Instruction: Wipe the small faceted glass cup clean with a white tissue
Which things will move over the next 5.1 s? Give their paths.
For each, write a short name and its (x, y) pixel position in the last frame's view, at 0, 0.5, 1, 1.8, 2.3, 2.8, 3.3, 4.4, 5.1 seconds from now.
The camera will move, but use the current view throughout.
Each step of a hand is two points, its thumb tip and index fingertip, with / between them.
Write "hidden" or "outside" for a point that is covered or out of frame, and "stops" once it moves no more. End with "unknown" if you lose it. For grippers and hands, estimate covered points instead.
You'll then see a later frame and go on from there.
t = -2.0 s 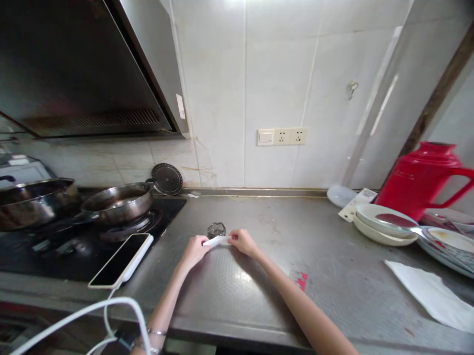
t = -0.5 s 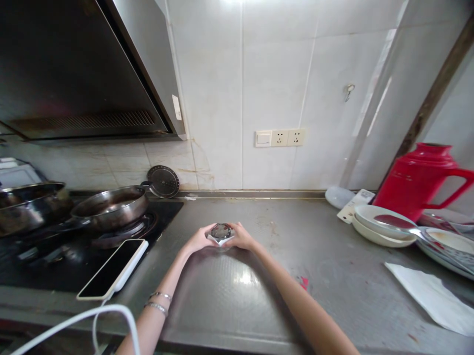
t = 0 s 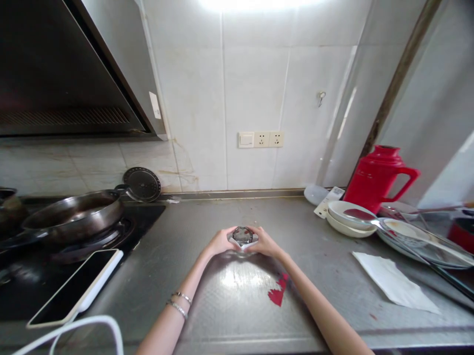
small folded white tissue: (242, 247) (248, 250) (249, 252) (250, 229) (254, 228) (265, 225) (262, 224) (246, 235) (243, 234)
left hand: (241, 251)/(242, 228) (248, 256)/(248, 235) (245, 260)/(241, 229) (246, 243)/(246, 232) (248, 243)/(251, 231) (252, 257)/(243, 235) (252, 254)/(248, 235) (250, 251)/(244, 227) (251, 246)/(240, 224)
right hand: (246, 252)/(244, 228) (251, 256)/(248, 233) (257, 256)/(254, 236) (257, 231)/(262, 235) (253, 234)/(256, 230) (267, 221)/(265, 223) (264, 222)/(261, 221) (262, 250)/(246, 242) (251, 250)/(240, 229)

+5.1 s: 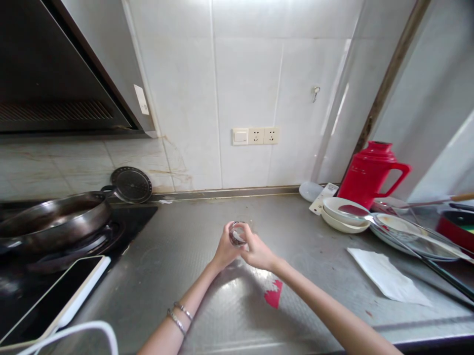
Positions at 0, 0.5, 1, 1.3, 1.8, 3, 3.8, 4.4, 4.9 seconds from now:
small faceted glass cup: (238, 234) (241, 236) (237, 237) (235, 233) (234, 229) (229, 229) stops
small folded white tissue: (238, 235) (242, 236) (239, 235) (236, 230) (235, 226) hidden hidden (229, 232) (227, 231)
left hand: (246, 247)/(235, 224) (247, 251)/(241, 227) (229, 229)/(241, 227) (230, 222)/(241, 226) (228, 216)/(240, 226) (220, 219)/(232, 226) stops
right hand: (246, 252)/(234, 230) (247, 248)/(242, 237) (247, 258)/(239, 245) (248, 254)/(234, 236) (244, 245)/(234, 231) (218, 251)/(218, 223) (224, 248)/(221, 227) (227, 241)/(224, 229) (228, 245)/(225, 231)

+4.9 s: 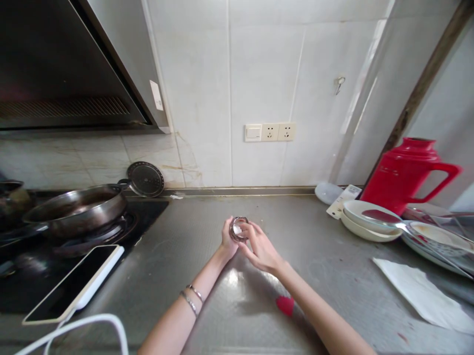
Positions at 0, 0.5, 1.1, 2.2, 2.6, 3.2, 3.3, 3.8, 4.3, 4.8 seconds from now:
right hand: (239, 244)/(236, 229) (239, 245)/(235, 223) (239, 241)/(237, 235) (243, 236)/(239, 231) (252, 241)/(244, 242) (255, 242)/(242, 238) (251, 245)/(240, 240) (233, 243)/(231, 221) (242, 225)/(246, 209) (242, 243)/(233, 222)

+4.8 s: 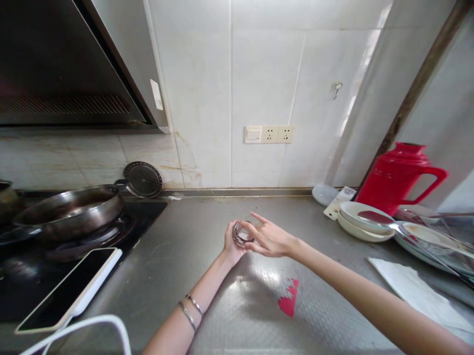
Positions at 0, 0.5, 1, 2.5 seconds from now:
small folded white tissue: (243, 234) (245, 234) (243, 228) (241, 286)
right hand: (245, 245)/(236, 224) (262, 247)/(250, 241) (260, 238)/(244, 233) (240, 253)/(232, 229)

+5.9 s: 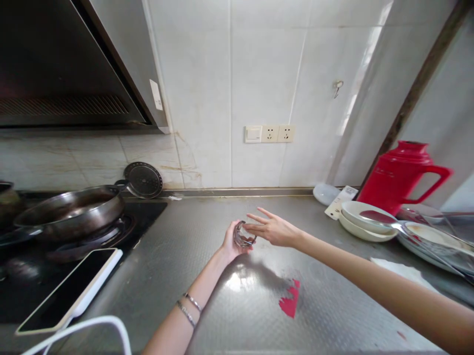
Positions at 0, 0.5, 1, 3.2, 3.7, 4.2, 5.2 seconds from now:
small folded white tissue: (245, 233) (240, 232) (245, 230) (246, 226) (244, 234) (239, 222) (244, 217)
left hand: (239, 221)/(250, 229) (234, 221)/(242, 226) (240, 223)/(245, 228) (231, 221)/(242, 225) (229, 220)/(240, 224) (236, 223)/(243, 226) (234, 221)/(245, 223)
right hand: (263, 235)/(247, 235) (246, 245)/(235, 224) (246, 223)/(249, 213) (249, 244)/(239, 231) (248, 260)/(238, 239) (240, 247)/(234, 225) (243, 242)/(239, 219)

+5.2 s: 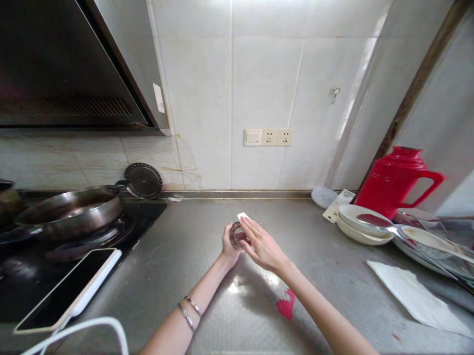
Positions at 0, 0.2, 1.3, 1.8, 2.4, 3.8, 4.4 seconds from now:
small folded white tissue: (243, 218) (248, 221) (247, 223) (231, 233) (246, 224) (253, 225) hidden
right hand: (242, 243)/(238, 220) (248, 248)/(243, 225) (250, 252)/(244, 230) (236, 267)/(228, 240) (248, 250)/(241, 229) (254, 224)/(251, 219) (242, 241)/(246, 218)

